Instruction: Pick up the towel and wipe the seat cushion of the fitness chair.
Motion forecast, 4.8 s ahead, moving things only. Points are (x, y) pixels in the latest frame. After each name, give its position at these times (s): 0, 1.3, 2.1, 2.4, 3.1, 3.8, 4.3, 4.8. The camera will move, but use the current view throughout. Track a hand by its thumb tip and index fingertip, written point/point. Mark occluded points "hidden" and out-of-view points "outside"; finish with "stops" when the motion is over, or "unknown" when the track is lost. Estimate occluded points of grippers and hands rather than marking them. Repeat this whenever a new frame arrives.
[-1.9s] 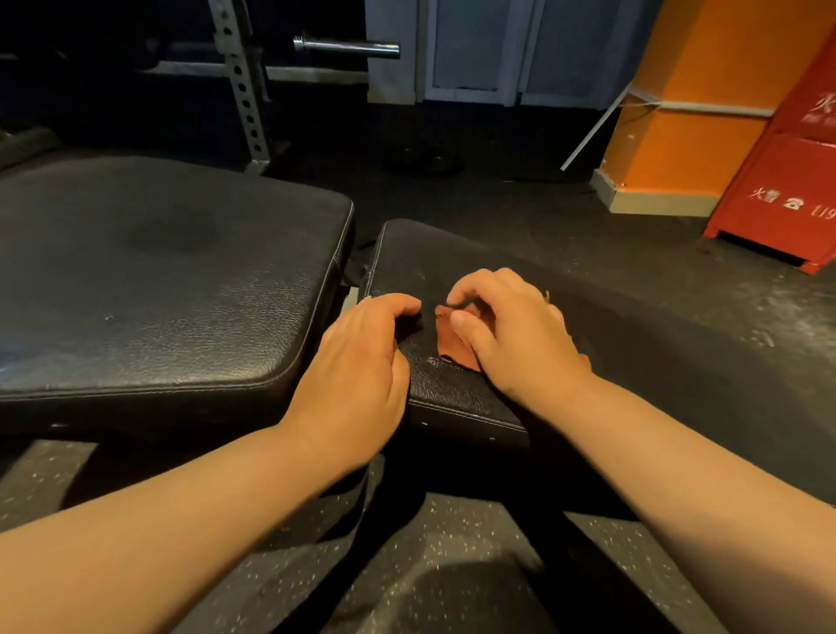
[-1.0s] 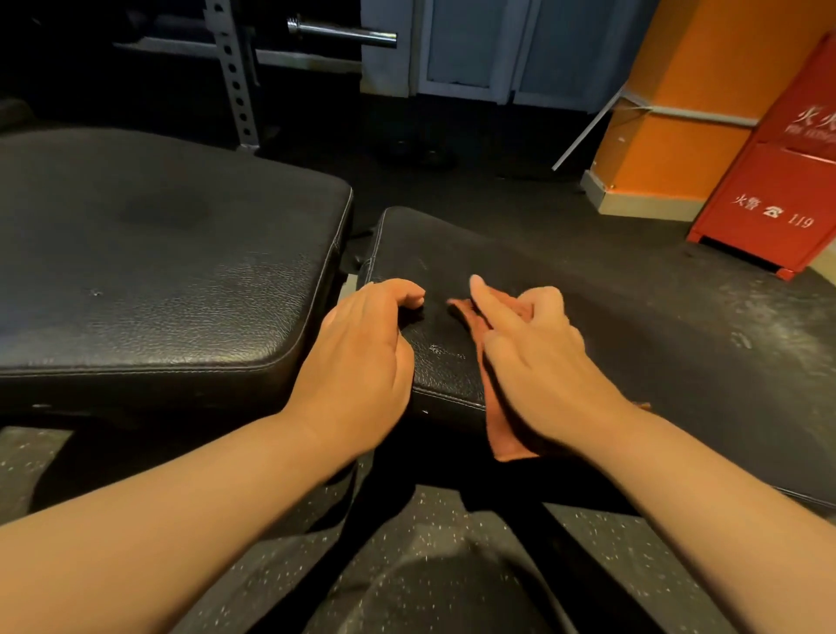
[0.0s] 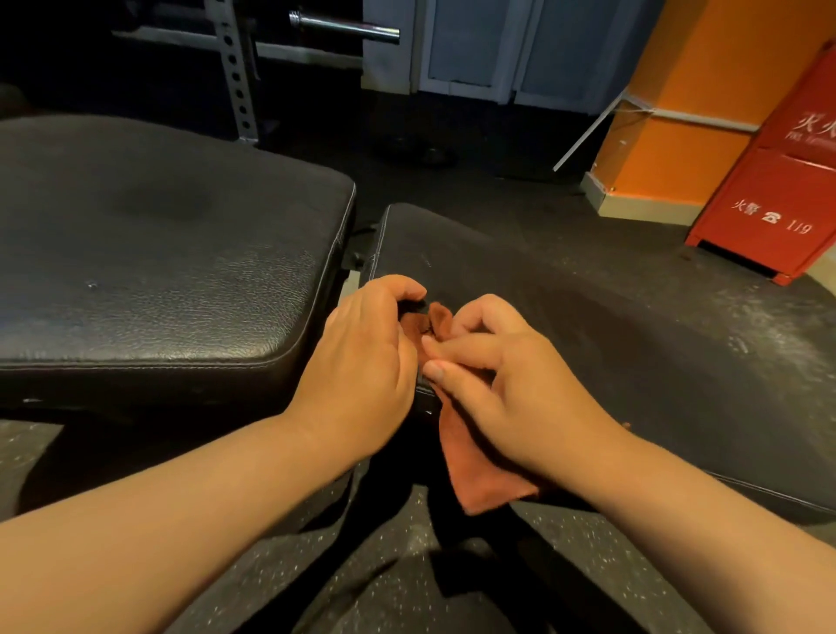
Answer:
orange-red towel: (462, 431) (429, 430) (441, 298) (442, 292) (438, 305) (439, 289) (441, 331) (475, 364)
left hand: (402, 329)/(416, 290) (401, 327)/(415, 288) (425, 279)/(429, 269) (406, 294)/(411, 252) (414, 281)/(417, 247) (412, 282)/(413, 245) (410, 285)/(413, 265) (434, 316)/(426, 317)
right hand: (427, 362)/(415, 362) (420, 351)/(396, 355) (436, 258)/(418, 250) (436, 258)/(419, 243) (436, 282)/(415, 242) (426, 259)/(422, 232) (438, 321)/(418, 275) (494, 349)/(474, 309)

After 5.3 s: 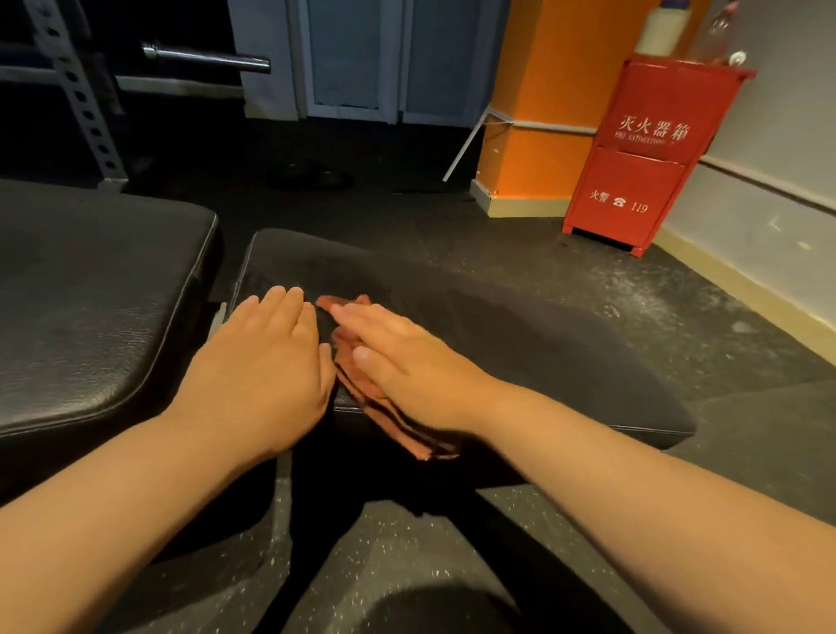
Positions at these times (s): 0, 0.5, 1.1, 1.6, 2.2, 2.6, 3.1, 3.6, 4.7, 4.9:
orange-red towel: (374, 390) (307, 280) (384, 313) (283, 259) (372, 402) (383, 404) (377, 398) (374, 401) (506, 412) (520, 414)
left hand: (323, 344)/(301, 328) (317, 345)/(299, 315) (295, 338)/(284, 287) (287, 338)/(284, 283) (318, 359)/(329, 333) (326, 376)/(324, 344) (329, 380)/(319, 351) (338, 379)/(322, 352) (408, 395)/(385, 358) (409, 397)/(385, 357)
right hand: (369, 344)/(342, 303) (304, 289)/(295, 276) (345, 273)/(335, 258) (267, 267)/(270, 274) (359, 434)/(367, 347) (381, 425)/(380, 357) (377, 424)/(376, 356) (393, 430)/(377, 359) (506, 436)/(505, 375) (513, 428)/(518, 371)

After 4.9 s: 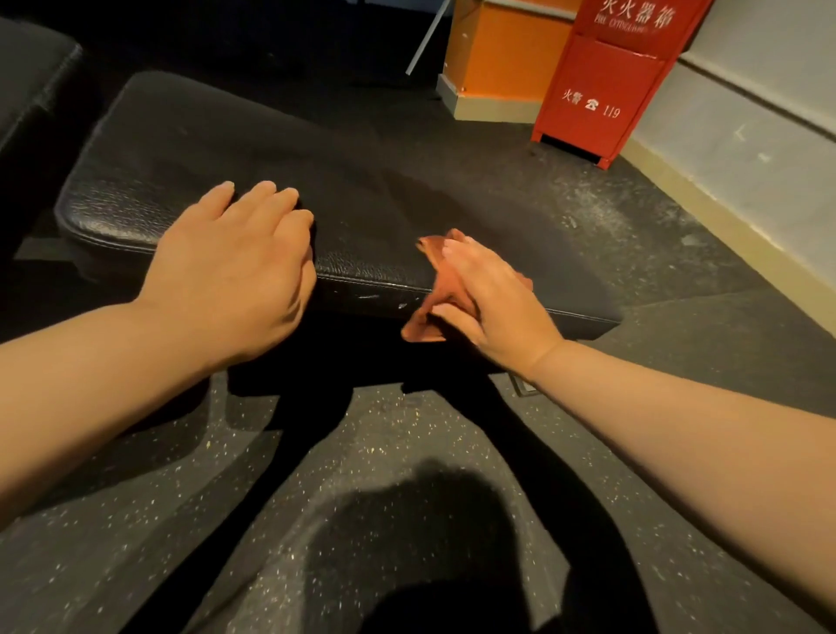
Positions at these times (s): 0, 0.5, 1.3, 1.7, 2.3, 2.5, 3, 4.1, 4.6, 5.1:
orange-red towel: (444, 290) (438, 286) (329, 278) (292, 266) (363, 222) (268, 223) (178, 141) (231, 192) (234, 198) (197, 170)
left hand: (308, 253)/(290, 218) (307, 249)/(291, 219) (275, 238)/(278, 223) (211, 211)/(229, 201) (204, 202)/(218, 215) (182, 188)/(206, 199) (158, 196)/(170, 179) (157, 194)/(160, 150) (159, 194)/(156, 166) (166, 197)/(161, 185)
right hand: (435, 302)/(446, 248) (437, 294)/(449, 250) (323, 241)/(308, 204) (263, 209)/(250, 165) (347, 188)/(336, 178) (244, 165)/(234, 140) (175, 132)/(140, 83) (231, 182)/(195, 126) (217, 162)/(185, 113) (172, 122)/(160, 90)

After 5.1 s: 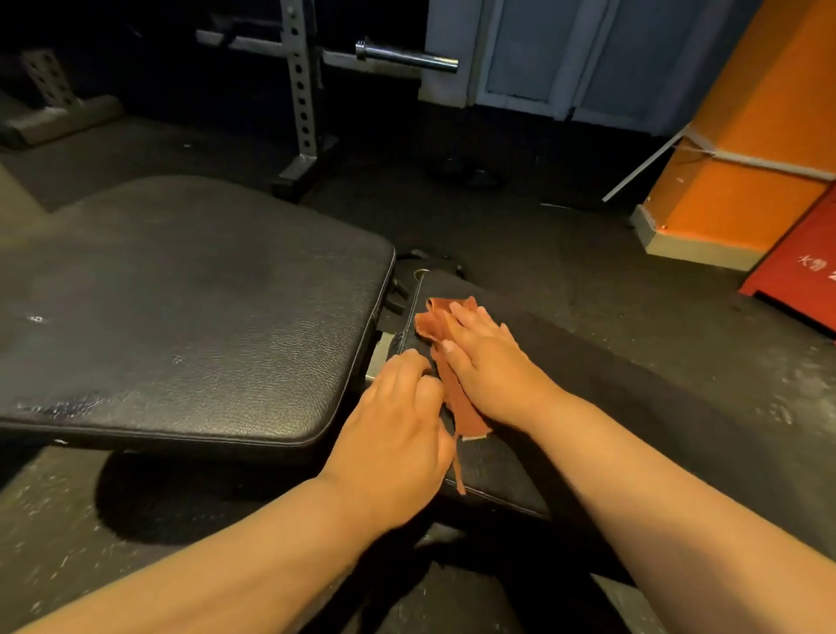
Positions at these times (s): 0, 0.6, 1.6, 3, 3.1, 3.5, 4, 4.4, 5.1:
orange-red towel: (449, 371) (446, 350) (299, 343) (50, 402) (37, 408) outside outside outside outside
left hand: (437, 420)/(434, 404) (432, 421)/(429, 405) (236, 508)/(274, 431) (47, 411)/(37, 374) (24, 428)/(7, 419) (65, 399)/(82, 364) outside outside outside
right hand: (447, 339)/(441, 304) (448, 324)/(443, 298) (284, 307)/(277, 282) (25, 353)/(46, 324) (76, 334)/(92, 310) (90, 317)/(103, 341) (49, 348)/(86, 323) (41, 353)/(85, 323) (49, 354)/(89, 322)

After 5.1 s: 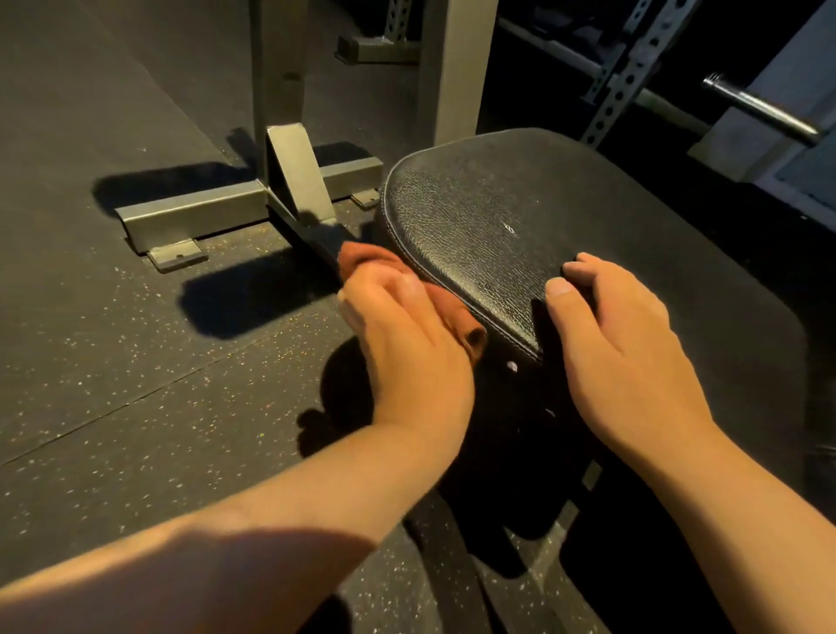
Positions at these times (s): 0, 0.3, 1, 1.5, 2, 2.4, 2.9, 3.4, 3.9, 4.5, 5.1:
orange-red towel: (423, 293) (448, 321) (448, 304) (455, 318) (499, 362) (484, 350) (498, 369) (494, 376) (478, 364) (439, 335) (537, 395)
left hand: (409, 277)/(417, 279) (426, 297)/(434, 296) (414, 277)/(418, 277) (429, 289)/(433, 290) (461, 331)/(468, 332) (447, 312)/(451, 315) (464, 336)/(468, 334) (459, 336)/(467, 337) (440, 322)/(453, 325) (403, 312)/(417, 309) (516, 390)/(516, 387)
right hand: (562, 280)/(563, 260) (570, 282)/(563, 256) (566, 279)/(560, 256) (563, 278)/(563, 259) (549, 292)/(553, 252) (543, 306)/(531, 245) (522, 327)/(500, 256) (529, 321)/(500, 256) (534, 327)/(510, 254) (537, 327)/(506, 259) (573, 341)/(511, 278)

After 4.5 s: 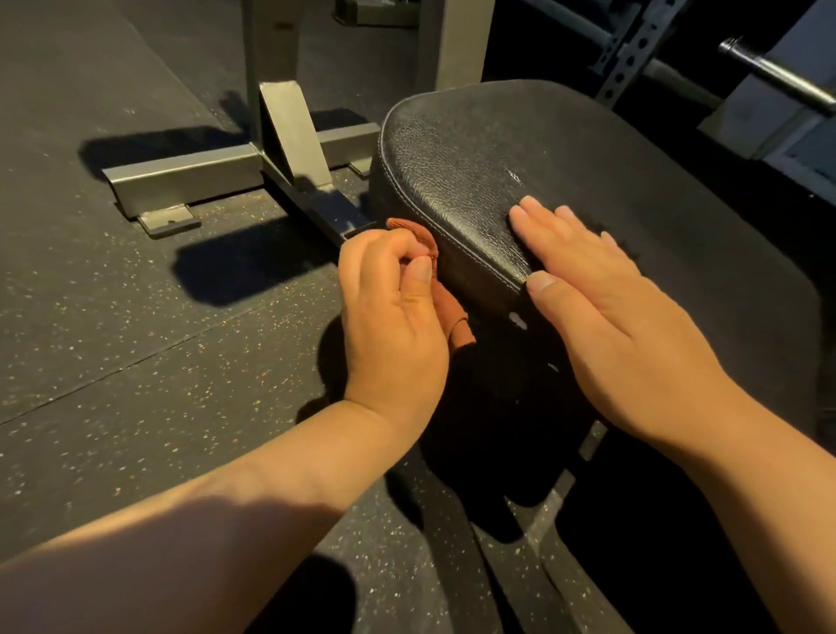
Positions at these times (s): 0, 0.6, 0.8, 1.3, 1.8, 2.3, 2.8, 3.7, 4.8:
orange-red towel: (439, 288) (541, 350) (515, 335) (523, 333) (528, 301) (543, 303) (571, 291) (584, 210) (523, 197)
left hand: (401, 263)/(417, 260) (519, 344)/(519, 342) (480, 304)/(486, 302) (494, 305)/(512, 299) (493, 274)/(519, 266) (514, 270)/(532, 270) (550, 242)/(562, 238) (513, 228)/(514, 200) (478, 204)/(476, 188)
right hand: (544, 274)/(512, 203) (582, 289)/(517, 226) (587, 289)/(519, 224) (609, 284)/(540, 234) (635, 327)/(606, 252) (636, 327)/(601, 253) (651, 321)/(602, 257) (574, 195)/(564, 149) (512, 196)/(522, 182)

